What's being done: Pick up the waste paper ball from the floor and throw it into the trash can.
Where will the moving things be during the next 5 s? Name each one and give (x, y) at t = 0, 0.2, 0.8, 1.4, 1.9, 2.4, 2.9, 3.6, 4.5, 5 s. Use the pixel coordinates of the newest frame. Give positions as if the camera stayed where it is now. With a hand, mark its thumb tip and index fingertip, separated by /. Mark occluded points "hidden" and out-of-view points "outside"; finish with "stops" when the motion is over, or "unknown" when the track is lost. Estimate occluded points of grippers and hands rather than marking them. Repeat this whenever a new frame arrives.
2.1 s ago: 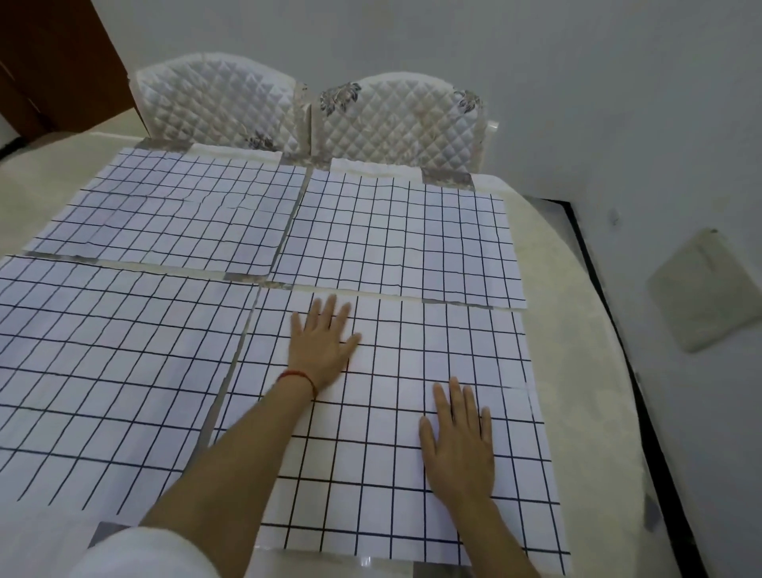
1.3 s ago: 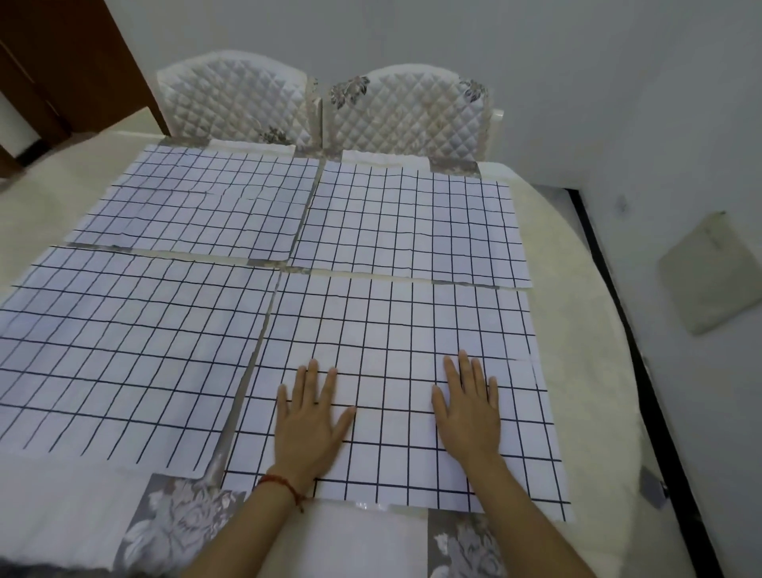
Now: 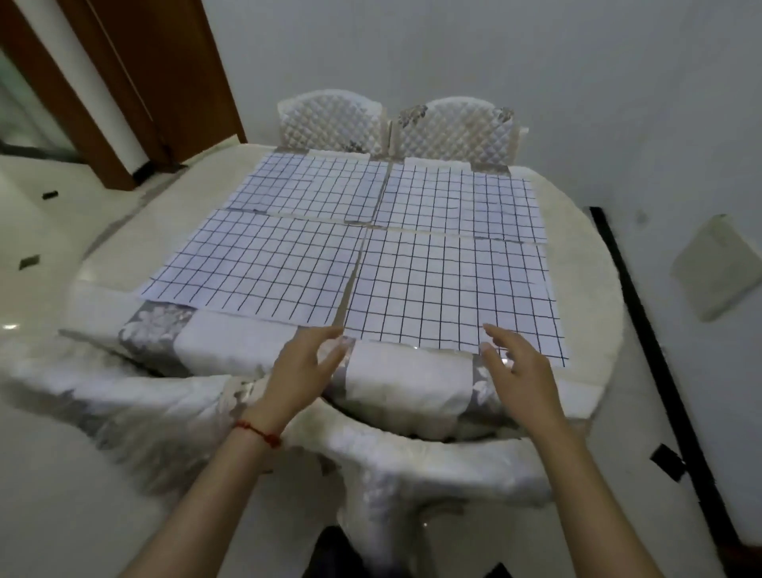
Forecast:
crumpled white paper ball: hidden hidden (351, 521) (351, 521) (351, 521) (348, 521) outside outside outside outside
left hand: (343, 343)/(341, 328) (315, 427)/(314, 408) outside outside outside outside outside outside outside outside
right hand: (482, 341)/(480, 321) (468, 408)/(460, 381) outside outside outside (341, 536)/(345, 518) outside outside outside outside

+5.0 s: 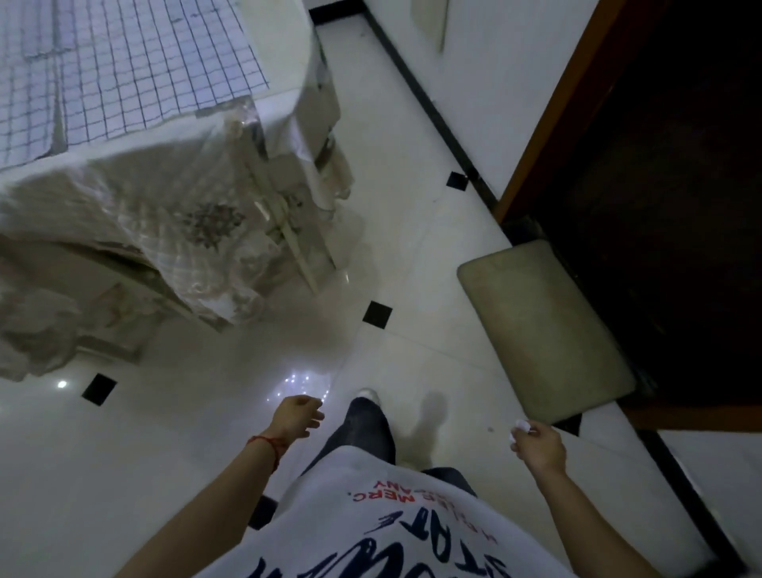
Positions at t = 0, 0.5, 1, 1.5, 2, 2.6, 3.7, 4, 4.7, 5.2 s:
crumpled white paper ball: (520, 429) (541, 268) (557, 197) (507, 75) (471, 5) outside outside outside (292, 46) (308, 79)
left hand: (319, 401)/(321, 408) (352, 299)/(353, 309) (406, 151)/(408, 162) (394, 134)/(393, 147) (372, 31)/(373, 44) outside outside outside (296, 83)/(299, 89) (311, 114)/(302, 124)
right hand: (515, 433)/(511, 436) (535, 277)/(530, 283) (550, 211)/(546, 214) (503, 88)/(502, 92) (469, 19)/(469, 22) outside outside outside (295, 52)/(297, 51) (310, 83)/(313, 84)

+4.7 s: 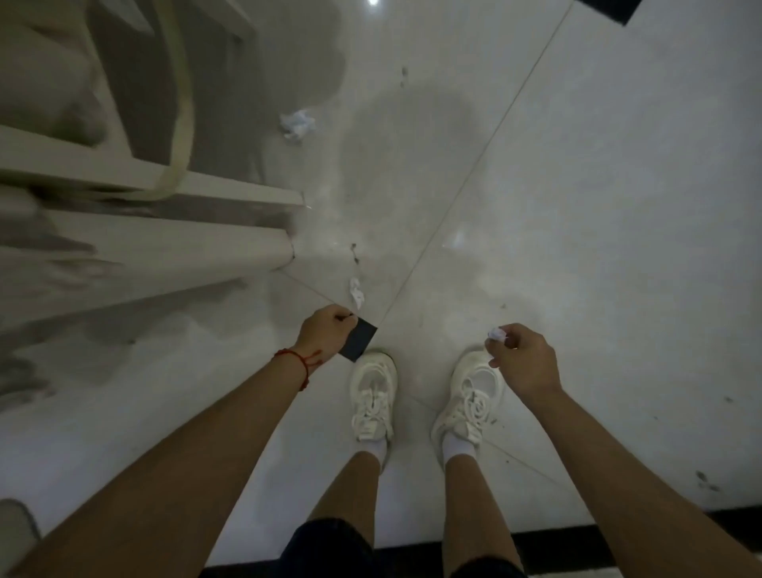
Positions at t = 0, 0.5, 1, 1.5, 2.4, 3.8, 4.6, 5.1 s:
crumpled white paper ball: (497, 335) (465, 330) (469, 323) (551, 348) hidden hidden hidden hidden
crumpled white paper ball: (356, 291) (358, 295) (367, 294) (386, 313) hidden hidden hidden hidden
left hand: (352, 317)/(351, 317) (371, 309)/(357, 281) (367, 296)/(367, 295) (394, 315)/(391, 318) unknown
right hand: (489, 332)/(487, 343) (459, 329)/(457, 334) (463, 327)/(461, 326) (540, 344)/(535, 353) unknown

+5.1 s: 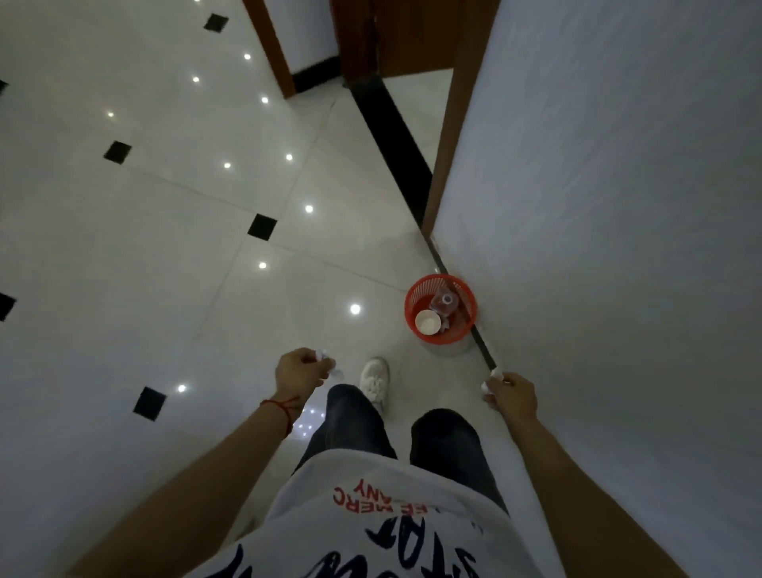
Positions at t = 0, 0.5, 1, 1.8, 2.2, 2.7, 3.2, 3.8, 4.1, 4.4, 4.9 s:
crumpled white paper ball: (493, 378) (465, 332) (450, 307) hidden hidden hidden hidden hidden hidden hidden hidden
crumpled white paper ball: (324, 359) (408, 299) hidden hidden hidden hidden hidden hidden hidden hidden hidden
left hand: (332, 362)/(327, 363) (413, 305)/(408, 304) (429, 299)/(420, 300) (331, 366)/(333, 372) (251, 454)/(260, 455) (136, 421)/(149, 419) (152, 435)/(169, 431) (147, 483)/(166, 473) (54, 551)/(73, 536) (100, 521)/(116, 506) (148, 385)/(152, 380)
right hand: (489, 377)/(486, 379) (458, 330)/(457, 333) (450, 318)/(463, 322) (463, 344)/(463, 342) (412, 320)/(416, 323) (286, 281)/(296, 281) (155, 253)/(173, 254) (28, 375)/(47, 371) outside/(8, 391) outside (41, 488)/(49, 482)

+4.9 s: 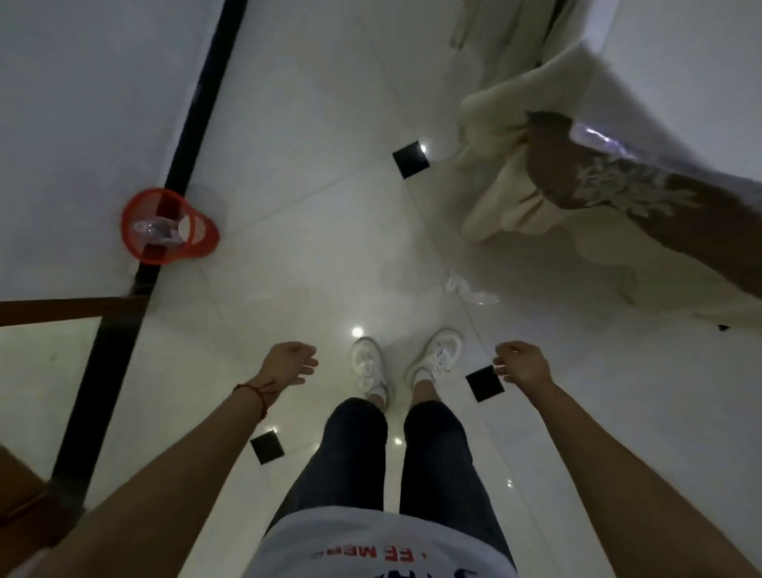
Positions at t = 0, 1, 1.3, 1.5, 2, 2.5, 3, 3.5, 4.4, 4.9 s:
crumpled white paper ball: (452, 284) (447, 280) (422, 303) (410, 315) (422, 283) (428, 280) (409, 122) outside outside outside
left hand: (314, 349)/(317, 352) (340, 346)/(343, 348) (338, 342)/(341, 345) (335, 334)/(339, 336) (272, 346)/(278, 348) (224, 323)/(232, 326) (170, 193)/(181, 203) (82, 18)/(96, 33) outside outside
right hand: (496, 348)/(492, 349) (439, 289)/(447, 277) (419, 304)/(418, 302) (405, 311)/(406, 315) (413, 284)/(414, 295) (410, 284)/(409, 297) (395, 115)/(394, 138) outside outside outside

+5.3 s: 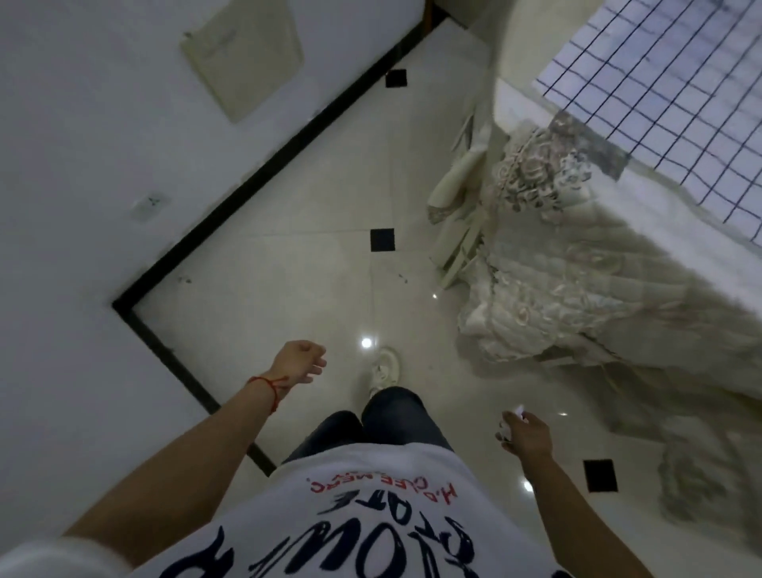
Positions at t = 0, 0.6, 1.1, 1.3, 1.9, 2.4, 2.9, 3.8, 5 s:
crumpled white paper ball: (513, 418) (467, 377) (360, 381) (352, 391) (374, 379) (404, 386) (395, 395) (339, 452) outside
crumpled white paper ball: (463, 316) (463, 316) (463, 316) (463, 316) (463, 316) (460, 319) (442, 324) (400, 369) outside
left hand: (323, 348)/(324, 355) (353, 226)/(350, 233) (386, 238)/(379, 240) (391, 262)/(386, 264) (423, 309)/(419, 309) (447, 327)/(465, 321) (442, 326)/(445, 327) (394, 378)/(390, 375) outside
right hand: (505, 413)/(505, 421) (463, 369)/(455, 373) (364, 374)/(355, 370) (357, 384)/(348, 380) (380, 377)/(370, 373) (409, 382)/(403, 381) (400, 390)/(392, 388) (346, 448)/(334, 440) outside

